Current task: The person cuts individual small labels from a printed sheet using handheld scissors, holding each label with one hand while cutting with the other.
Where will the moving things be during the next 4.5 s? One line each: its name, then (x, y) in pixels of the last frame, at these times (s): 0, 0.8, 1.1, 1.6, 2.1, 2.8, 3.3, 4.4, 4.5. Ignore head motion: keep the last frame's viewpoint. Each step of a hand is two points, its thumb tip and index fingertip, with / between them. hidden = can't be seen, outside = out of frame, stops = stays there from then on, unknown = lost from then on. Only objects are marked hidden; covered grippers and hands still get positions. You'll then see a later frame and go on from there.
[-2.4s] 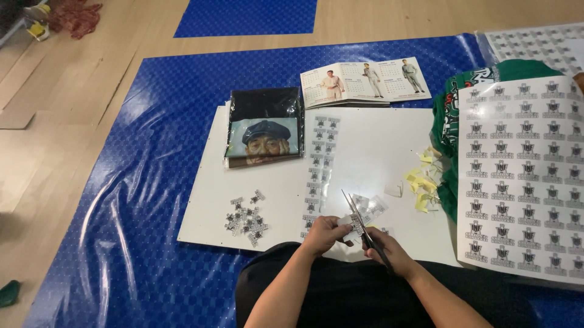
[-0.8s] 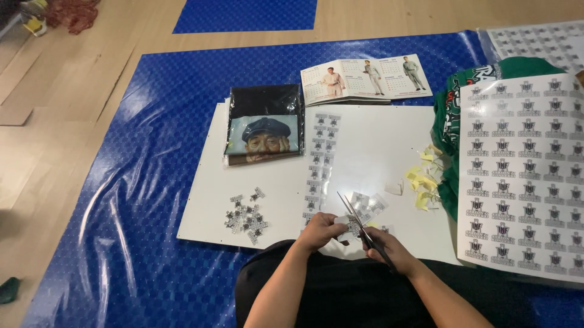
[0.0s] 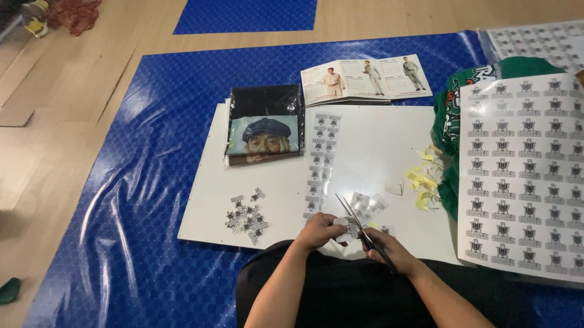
small translucent logo label: (348, 227) (351, 227) (353, 227) (354, 228) (351, 229) (349, 227) (344, 224) (342, 216) (341, 216)

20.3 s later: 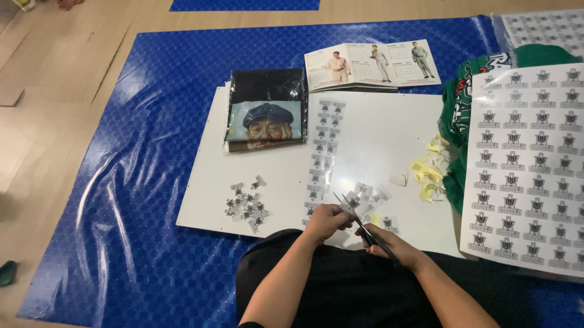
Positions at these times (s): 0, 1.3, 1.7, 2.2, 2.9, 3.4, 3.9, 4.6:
left hand: (350, 216)/(351, 220) (349, 218)/(348, 222) (354, 224)/(354, 225) (355, 225)/(353, 227) (355, 228)/(354, 227) (354, 228)/(353, 227) (354, 229)/(353, 228) (350, 224)/(344, 227)

